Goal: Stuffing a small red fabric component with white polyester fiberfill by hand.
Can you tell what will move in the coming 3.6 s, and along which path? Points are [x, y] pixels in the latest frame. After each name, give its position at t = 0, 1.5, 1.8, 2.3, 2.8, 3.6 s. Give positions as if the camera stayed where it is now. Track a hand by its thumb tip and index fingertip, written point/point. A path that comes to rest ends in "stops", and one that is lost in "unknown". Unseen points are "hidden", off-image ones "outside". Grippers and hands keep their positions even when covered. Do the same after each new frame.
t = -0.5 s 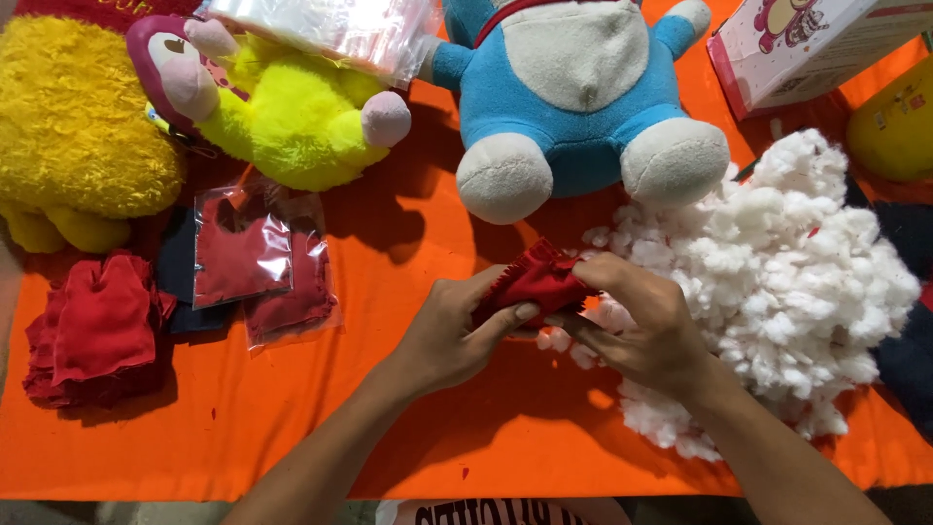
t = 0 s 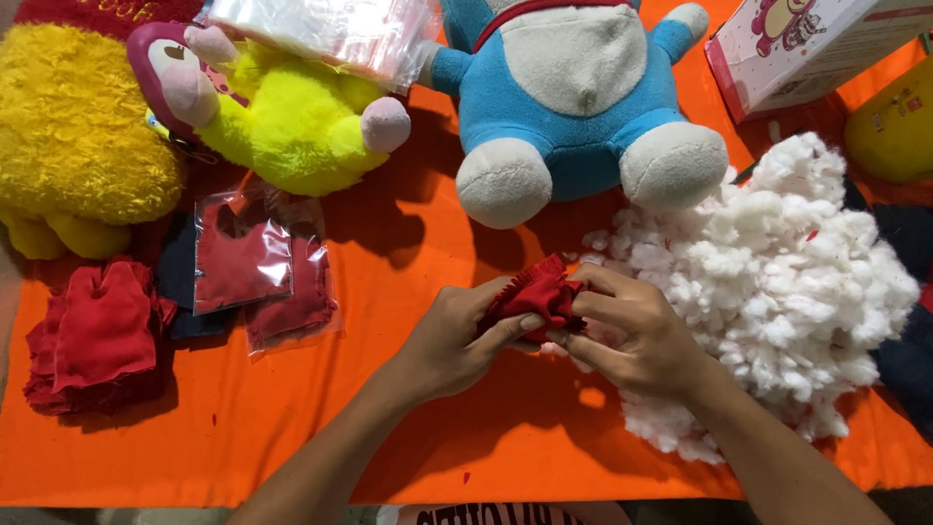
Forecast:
left hand: [534, 311]/[525, 328] [532, 315]/[523, 335] [531, 315]/[531, 329] [527, 314]/[531, 322] [531, 316]/[540, 315] [536, 318]/[542, 314]
right hand: [551, 333]/[554, 329] [544, 346]/[558, 354] [547, 326]/[581, 344] [545, 319]/[559, 316] [536, 329]/[560, 334] [545, 332]/[574, 333]

